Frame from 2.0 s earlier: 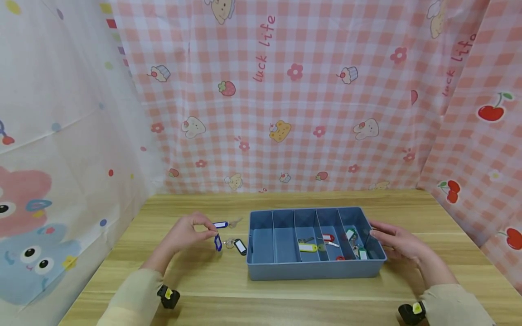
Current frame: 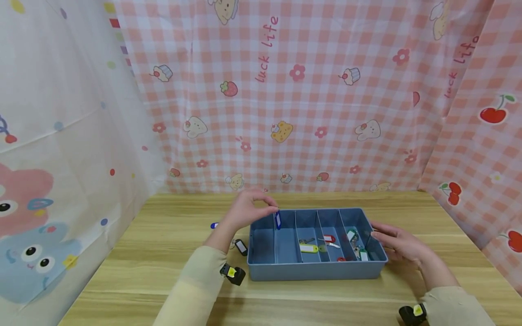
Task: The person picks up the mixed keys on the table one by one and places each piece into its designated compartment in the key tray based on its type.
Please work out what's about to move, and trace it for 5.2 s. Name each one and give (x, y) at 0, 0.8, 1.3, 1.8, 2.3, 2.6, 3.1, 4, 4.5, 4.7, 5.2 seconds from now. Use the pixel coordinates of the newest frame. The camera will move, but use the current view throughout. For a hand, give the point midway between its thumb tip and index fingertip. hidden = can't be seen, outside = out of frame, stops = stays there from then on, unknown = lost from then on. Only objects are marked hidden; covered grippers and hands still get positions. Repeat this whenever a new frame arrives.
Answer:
key with blue tag: (277, 220) (284, 219) (283, 238) stops
key with blue tag: (214, 225) (214, 225) (214, 225) (214, 225) (214, 225) (214, 225) (214, 225) (214, 225) (214, 225) (214, 225) (225, 222)
left hand: (275, 206) (283, 206) (285, 206) (280, 205) (271, 206) (263, 206) (247, 208) (234, 213) (232, 217) (231, 218) (231, 221)

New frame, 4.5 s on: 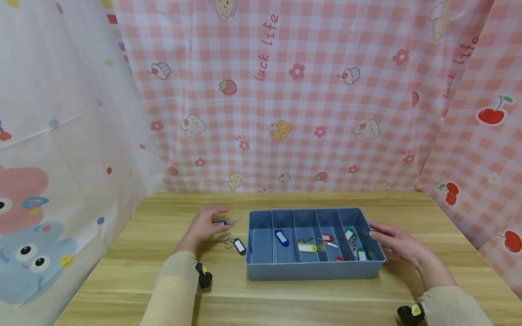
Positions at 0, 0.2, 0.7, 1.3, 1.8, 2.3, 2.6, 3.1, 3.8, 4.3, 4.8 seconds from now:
key with blue tag: (224, 223) (224, 223) (224, 222) (229, 224) (229, 225) (225, 227) (223, 227) (223, 227) (233, 221) (238, 219) (242, 217)
left hand: (230, 216) (230, 217) (229, 221) (228, 223) (227, 223) (228, 219) (227, 217) (227, 215) (232, 210) (236, 206) (241, 203)

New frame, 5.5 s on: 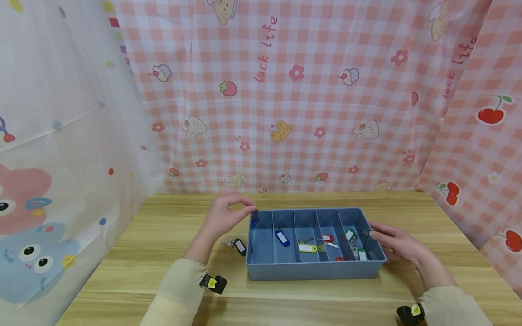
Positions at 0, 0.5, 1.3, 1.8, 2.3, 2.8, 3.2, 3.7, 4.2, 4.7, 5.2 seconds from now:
key with blue tag: (254, 219) (268, 225) (282, 242) (285, 246) (283, 251) stops
left hand: (255, 204) (269, 212) (284, 229) (286, 234) (286, 227) (277, 227) (265, 229) (249, 228) (237, 227) (233, 230) (234, 233)

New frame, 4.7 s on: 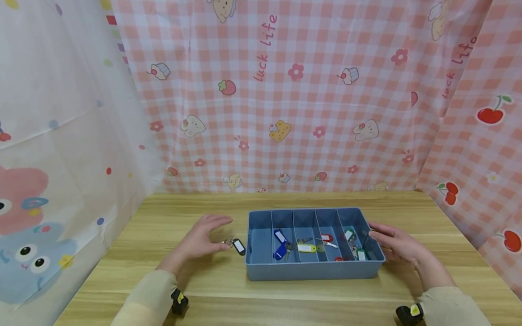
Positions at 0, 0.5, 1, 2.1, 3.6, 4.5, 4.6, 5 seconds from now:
key with black tag: (237, 245) (237, 245) (237, 245) (238, 245) (231, 230) (234, 215) (236, 213) (243, 211)
left hand: (232, 230) (233, 233) (233, 238) (234, 238) (231, 219) (233, 203) (234, 202) (243, 199)

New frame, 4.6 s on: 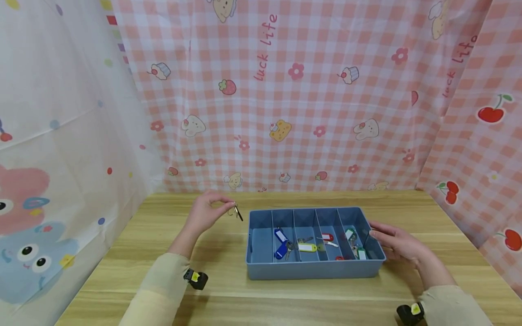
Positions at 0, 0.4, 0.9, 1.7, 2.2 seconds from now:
key with black tag: (237, 212) (245, 209) (255, 214) (261, 228) hidden
left hand: (235, 202) (243, 199) (253, 203) (260, 215) unknown

